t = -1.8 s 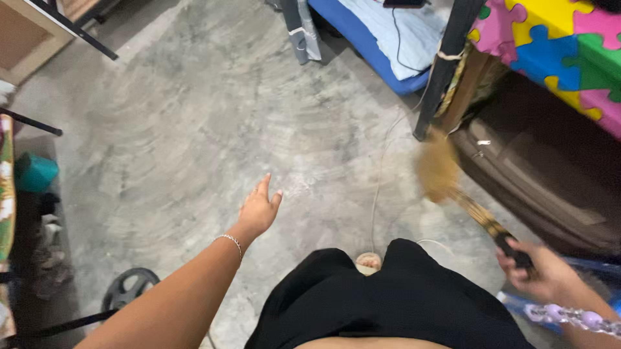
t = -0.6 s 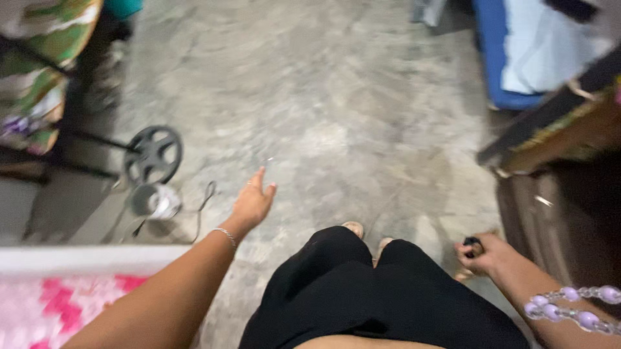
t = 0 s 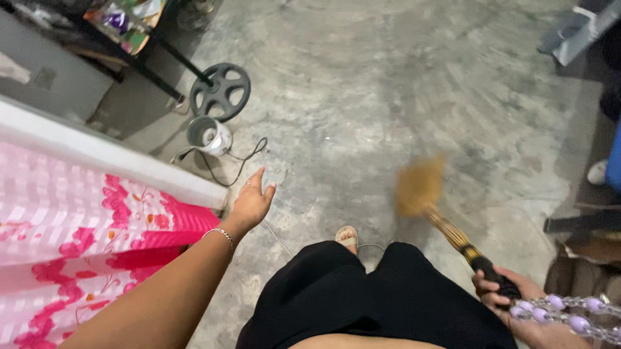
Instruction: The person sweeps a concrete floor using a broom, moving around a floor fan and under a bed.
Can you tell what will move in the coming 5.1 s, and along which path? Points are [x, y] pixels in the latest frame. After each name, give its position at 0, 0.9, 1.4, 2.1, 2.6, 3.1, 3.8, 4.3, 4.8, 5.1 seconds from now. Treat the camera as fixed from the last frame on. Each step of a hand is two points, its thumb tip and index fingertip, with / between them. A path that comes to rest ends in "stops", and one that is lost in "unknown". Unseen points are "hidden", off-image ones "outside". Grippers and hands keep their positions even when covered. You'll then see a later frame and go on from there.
straw broom with black handle: [441, 223] [277, 181] [319, 180] [323, 222] [411, 97] [381, 176] [258, 194] [282, 115] [209, 154] [251, 114]
left hand: [273, 186]/[260, 167] [225, 189]/[214, 175] [210, 226]/[192, 216] [240, 225]/[221, 217] [238, 218]/[218, 211] [252, 191]/[233, 183] [209, 212]/[191, 208] [142, 202]/[126, 200] [135, 174]/[122, 170] [129, 177]/[116, 173]
right hand: [496, 269]/[479, 270] [307, 211]/[306, 195] [336, 164]/[337, 171] [354, 194]/[356, 199] [428, 131]/[429, 128] [413, 156]/[414, 163] [299, 172]/[294, 173] [293, 114]/[294, 117] [239, 142]/[243, 146] [262, 111]/[262, 114]

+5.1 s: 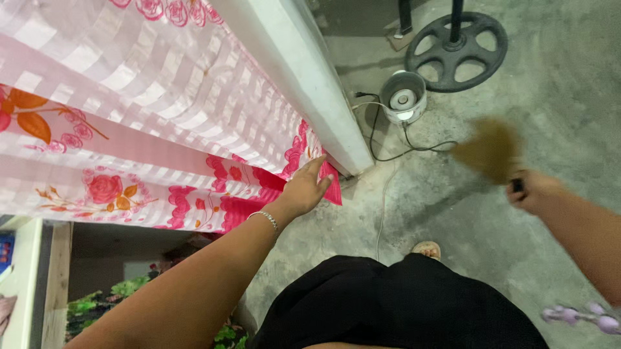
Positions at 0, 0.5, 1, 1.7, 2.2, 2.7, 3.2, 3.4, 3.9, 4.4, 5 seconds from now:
straw broom with black handle: [501, 165] [434, 138] outside outside outside outside outside outside outside outside outside
left hand: [331, 177]/[322, 155] [350, 173]/[339, 152] [385, 129]/[367, 112] [500, 44]/[475, 30] [533, 19]/[518, 3] outside outside outside outside outside outside
right hand: [520, 174]/[517, 178] [472, 154]/[466, 159] outside outside outside outside outside outside outside outside outside

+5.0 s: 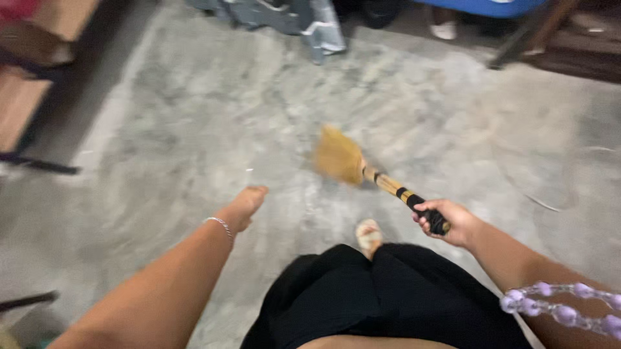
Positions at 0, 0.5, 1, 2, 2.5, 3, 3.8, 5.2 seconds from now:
straw broom with black handle: [376, 177] [582, 174] [496, 156] [412, 127] [354, 70] outside [395, 41] [323, 9]
left hand: [267, 188]/[263, 191] [295, 162]/[290, 167] [283, 140]/[278, 145] [229, 79]/[220, 81] [253, 81]/[248, 84] [287, 45]/[280, 50] [218, 24]/[208, 33] outside
right hand: [420, 205]/[417, 207] outside/[616, 218] [496, 164]/[490, 171] [416, 132]/[413, 139] [388, 91]/[385, 99] [520, 7]/[517, 14] [397, 47]/[398, 54] outside/[362, 2]

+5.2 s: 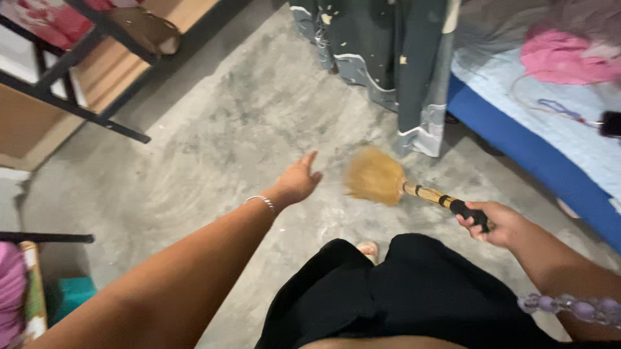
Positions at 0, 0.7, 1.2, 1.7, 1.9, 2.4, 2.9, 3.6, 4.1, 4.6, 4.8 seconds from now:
straw broom with black handle: [412, 189] [469, 197] [432, 176] [379, 205] [295, 206] [214, 231] [318, 314] [249, 199] outside [264, 272] [259, 287]
left hand: [319, 174]/[312, 153] [294, 189]/[274, 168] [270, 218]/[246, 209] [211, 264]/[188, 262] [190, 300]/[167, 303] [216, 306]/[219, 313] [307, 281]/[323, 274] [376, 337]/[387, 348] outside outside outside
right hand: [471, 206]/[464, 209] [477, 187]/[473, 193] [475, 183]/[470, 193] [380, 191]/[378, 193] [306, 190]/[304, 197] [241, 213]/[243, 213] [298, 265]/[309, 268] [268, 203]/[271, 200] [354, 317]/[359, 314] [264, 266]/[269, 263] [282, 275]/[282, 273]

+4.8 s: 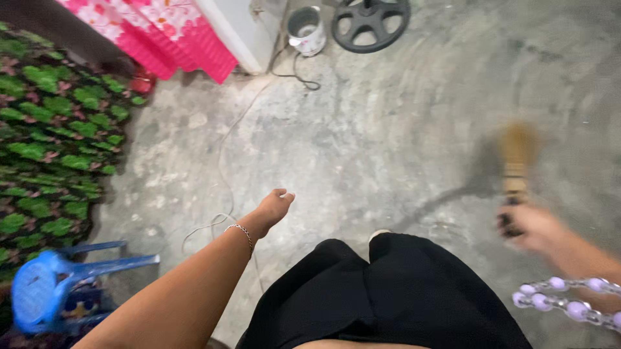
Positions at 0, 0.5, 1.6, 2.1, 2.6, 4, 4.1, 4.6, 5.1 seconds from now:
straw broom with black handle: [515, 179] [367, 191] [405, 75] [425, 76] [514, 13] outside outside outside outside
left hand: [293, 195]/[285, 192] [329, 165]/[315, 162] [434, 97]/[435, 113] [362, 39]/[346, 55] [343, 21]/[330, 33] outside outside outside outside
right hand: [502, 210]/[502, 208] [400, 189]/[397, 194] [471, 64]/[454, 83] [449, 77]/[453, 82] [525, 33]/[527, 40] outside outside outside outside

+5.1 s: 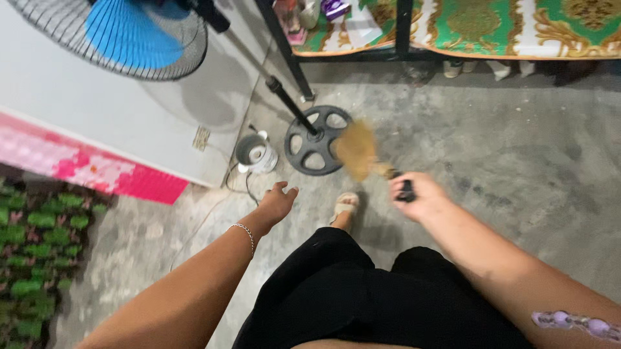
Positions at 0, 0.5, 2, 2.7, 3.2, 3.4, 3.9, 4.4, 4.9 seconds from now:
straw broom with black handle: [376, 168] [433, 169] [345, 48] [396, 42] [360, 45] [343, 41] [330, 26] outside outside
black pedestal fan with blue blades: [262, 74] [262, 74] [262, 74] [262, 74] [262, 74] [262, 74] [262, 74] [223, 1] outside
left hand: [295, 189]/[283, 184] [286, 110]/[278, 109] [253, 56]/[241, 52] [265, 43]/[252, 44] [239, 75]/[223, 82] [227, 77]/[209, 87] [209, 40]/[200, 55] [242, 30]/[229, 45] [237, 22]/[229, 35]
right hand: [401, 181]/[401, 181] [443, 170]/[442, 171] [360, 39]/[363, 45] [401, 25]/[395, 32] [352, 35]/[355, 37] [333, 30]/[338, 33] [317, 17]/[321, 21] outside outside

